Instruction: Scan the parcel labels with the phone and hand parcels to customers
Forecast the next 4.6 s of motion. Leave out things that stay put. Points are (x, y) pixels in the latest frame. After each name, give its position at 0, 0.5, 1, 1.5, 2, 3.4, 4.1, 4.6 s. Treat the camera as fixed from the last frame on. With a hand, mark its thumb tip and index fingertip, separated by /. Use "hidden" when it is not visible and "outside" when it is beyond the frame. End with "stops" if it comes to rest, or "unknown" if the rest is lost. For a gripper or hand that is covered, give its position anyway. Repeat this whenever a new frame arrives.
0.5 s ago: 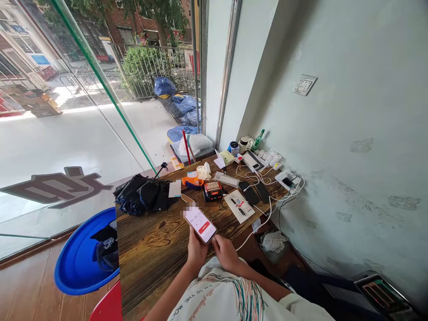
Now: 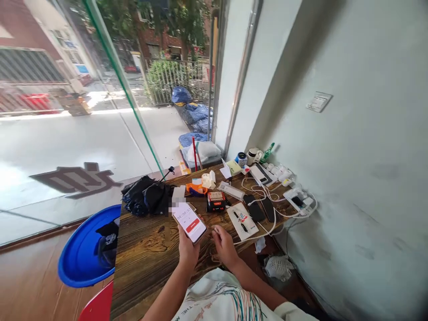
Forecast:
smartphone: (189, 222) (172, 242) outside hidden hidden hidden hidden hidden
white charging cable: (257, 237) (243, 224) (243, 224) hidden hidden hidden hidden hidden
left hand: (183, 224)/(191, 215) (162, 249)/(165, 236) outside unknown

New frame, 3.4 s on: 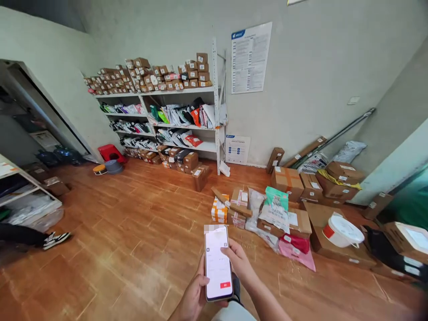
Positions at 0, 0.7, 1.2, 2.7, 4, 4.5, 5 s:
smartphone: (218, 262) (201, 161) (188, 140) (200, 125) (198, 125) (208, 117) (211, 108)
left hand: (208, 276)/(210, 247) (197, 163)/(198, 162) (184, 141)/(187, 141) (197, 124)/(199, 125) (196, 123)/(198, 125) (208, 109)/(210, 108) (210, 111)/(211, 110)
right hand: (221, 247)/(218, 247) (202, 151)/(201, 156) (188, 138)/(189, 138) (200, 124)/(200, 124) (200, 124)/(199, 124) (211, 117)/(209, 117) (213, 107)/(212, 108)

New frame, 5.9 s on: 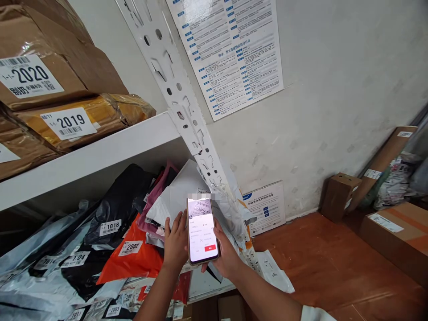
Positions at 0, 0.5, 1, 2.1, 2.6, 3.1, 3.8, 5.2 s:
smartphone: (202, 229) (204, 234) (203, 266) (199, 272) (209, 270) (209, 313) hidden hidden
white plastic mailer bag: (183, 192) (185, 194) hidden (193, 202) stops
right hand: (212, 227)/(205, 214) (210, 259)/(206, 219) (211, 296)/(201, 243) (214, 306)/(197, 249) (223, 307)/(206, 250) outside/(212, 281) unknown

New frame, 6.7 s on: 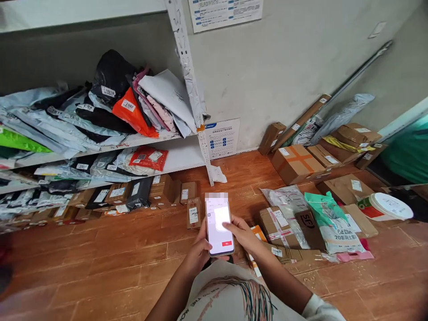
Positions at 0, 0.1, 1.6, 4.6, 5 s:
smartphone: (219, 225) (221, 227) (185, 217) (192, 222) (195, 220)
right hand: (224, 227)/(221, 222) (224, 237)/(220, 222) (189, 214)/(187, 214) (196, 219)/(194, 219) (199, 217)/(198, 218)

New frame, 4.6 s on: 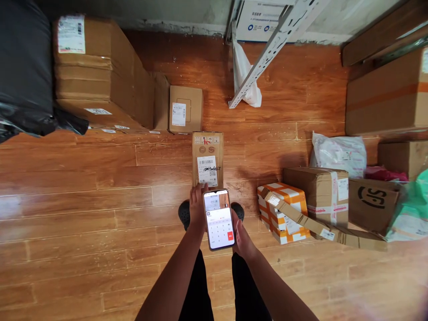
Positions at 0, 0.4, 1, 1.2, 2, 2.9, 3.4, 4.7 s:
smartphone: (219, 219) (221, 202) (227, 178) (228, 180) (229, 185) (221, 177) stops
right hand: (238, 218)/(223, 205) (237, 201)/(225, 192) (242, 171)/(228, 170) unknown

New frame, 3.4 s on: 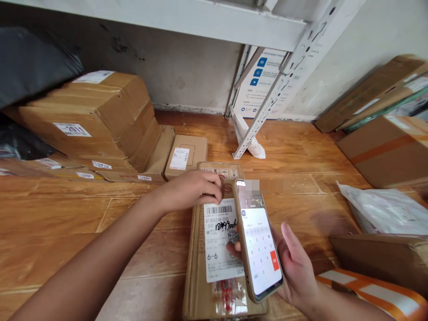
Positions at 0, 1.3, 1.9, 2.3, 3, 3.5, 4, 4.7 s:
smartphone: (257, 240) (261, 242) (263, 243) (263, 243) (264, 243) (263, 243) (265, 245) (280, 241)
left hand: (221, 202)/(221, 206) (220, 210)/(220, 209) (221, 209)/(222, 209) (222, 212)/(221, 210) (221, 209)/(223, 210) (221, 211)/(222, 211) (221, 213)/(222, 213) (237, 267)/(228, 229)
right hand: (277, 221)/(247, 223) (280, 224)/(250, 224) (281, 224)/(253, 225) (281, 226)/(253, 225) (282, 226)/(253, 227) (281, 227)/(253, 228) (283, 231)/(256, 230) (299, 229)/(271, 224)

